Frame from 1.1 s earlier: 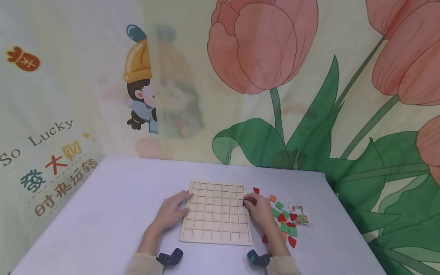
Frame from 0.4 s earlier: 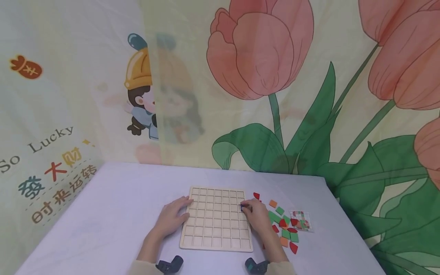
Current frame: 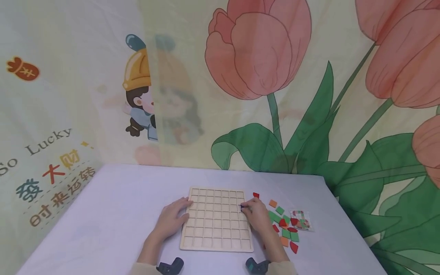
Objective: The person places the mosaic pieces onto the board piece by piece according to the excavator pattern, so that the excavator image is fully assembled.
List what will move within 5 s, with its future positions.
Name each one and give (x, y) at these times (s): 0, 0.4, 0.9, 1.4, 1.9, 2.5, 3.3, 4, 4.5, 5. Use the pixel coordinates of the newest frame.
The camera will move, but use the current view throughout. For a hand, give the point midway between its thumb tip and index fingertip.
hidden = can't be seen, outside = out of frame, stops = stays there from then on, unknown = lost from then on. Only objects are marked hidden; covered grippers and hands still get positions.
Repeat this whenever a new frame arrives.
orange square tile: hidden hidden hidden (264, 212) (264, 212) (264, 212) (254, 210) (242, 216) stops
right hand: (240, 208) (240, 208) (240, 209) (261, 205) (271, 214) (264, 212) (254, 210) (242, 215) (239, 210) (240, 209)

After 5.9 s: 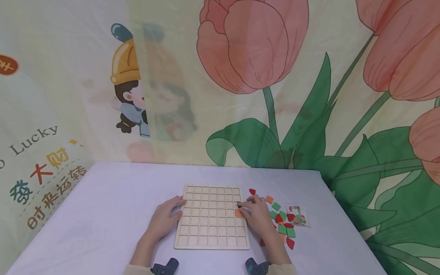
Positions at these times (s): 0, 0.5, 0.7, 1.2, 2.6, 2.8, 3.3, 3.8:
green square tile: (273, 215) (274, 214) (274, 213) (275, 212) (239, 202) (233, 203) (230, 204) (230, 205)
right hand: (238, 207) (265, 208) (272, 213) (272, 215) (238, 202) (232, 203) (227, 203) (227, 203)

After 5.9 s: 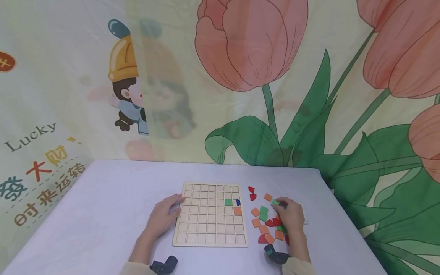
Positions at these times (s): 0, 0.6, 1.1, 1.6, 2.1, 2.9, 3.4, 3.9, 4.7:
green square tile: (274, 202) (272, 201) (251, 199) (235, 205) (229, 209) stops
right hand: (276, 203) (273, 199) (252, 199) (236, 203) (230, 208) (229, 209) (252, 204) (265, 208) (259, 206)

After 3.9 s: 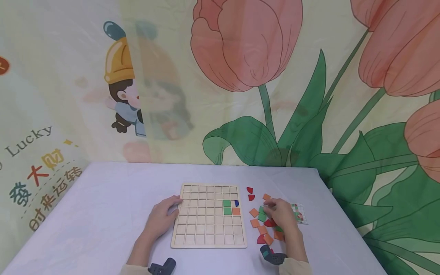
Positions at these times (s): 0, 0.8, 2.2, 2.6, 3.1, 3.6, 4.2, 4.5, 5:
green square tile: (262, 211) (258, 206) (219, 210) stops
right hand: (263, 208) (257, 207) (218, 208) (218, 209) (219, 211) (223, 210) (260, 214) (260, 215) (274, 215)

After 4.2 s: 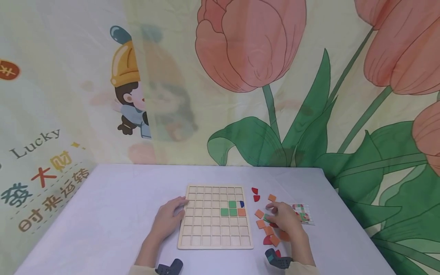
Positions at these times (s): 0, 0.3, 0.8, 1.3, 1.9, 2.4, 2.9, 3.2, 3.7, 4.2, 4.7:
green square tile: (267, 218) (267, 218) (267, 218) (267, 218) (267, 218) (268, 211) (268, 210) (267, 210) (252, 204) (223, 206) (216, 211)
red quarter-circle tile: hidden hidden outside outside (268, 234) stops
right hand: (265, 215) (265, 216) (280, 215) (288, 254) (273, 221) (266, 212) (265, 212) (266, 212) (251, 204) (221, 204) (215, 208)

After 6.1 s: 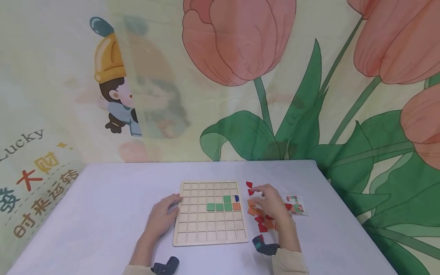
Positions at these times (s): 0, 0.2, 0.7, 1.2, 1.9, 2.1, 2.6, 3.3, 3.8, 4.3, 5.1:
green square tile: (288, 222) (288, 222) (288, 217) (283, 214) (253, 193) (230, 194) (213, 197) stops
right hand: (250, 197) (277, 203) (285, 218) (282, 216) (252, 194) (230, 194) (212, 197) (210, 197) (211, 199) (210, 206) (211, 207)

